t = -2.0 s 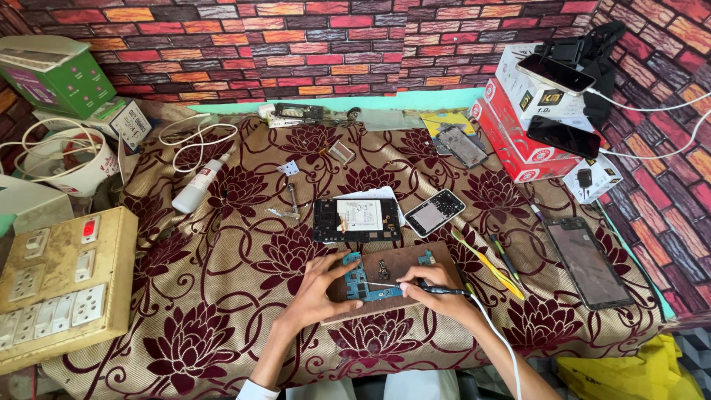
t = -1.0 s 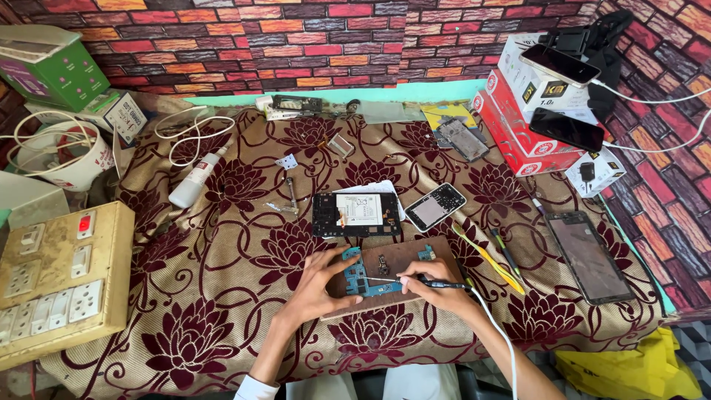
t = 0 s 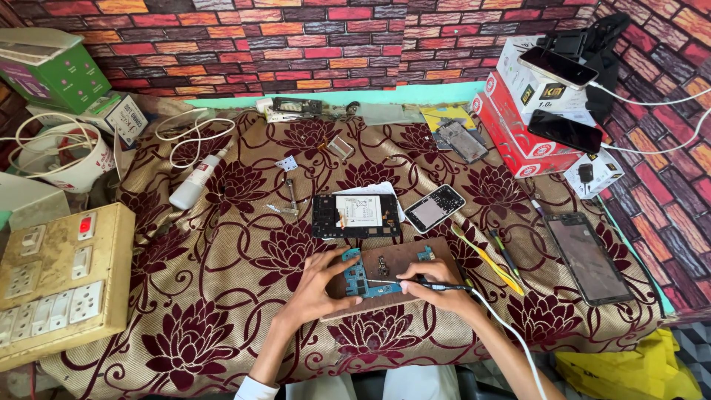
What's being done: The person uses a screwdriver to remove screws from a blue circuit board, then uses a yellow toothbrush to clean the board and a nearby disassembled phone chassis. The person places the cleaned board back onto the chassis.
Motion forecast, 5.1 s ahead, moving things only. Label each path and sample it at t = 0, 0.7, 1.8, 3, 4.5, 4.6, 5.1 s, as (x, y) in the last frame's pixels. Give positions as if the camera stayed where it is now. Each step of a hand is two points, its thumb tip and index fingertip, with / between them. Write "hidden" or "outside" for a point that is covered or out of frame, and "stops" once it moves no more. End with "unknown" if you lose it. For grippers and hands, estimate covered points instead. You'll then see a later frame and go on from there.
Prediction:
black soldering iron with white cord: (429, 284) (427, 285) (428, 287) (415, 315) stops
right hand: (405, 287)/(401, 284) (404, 289)/(400, 284) (405, 290)/(402, 288) (393, 306)/(394, 306) stops

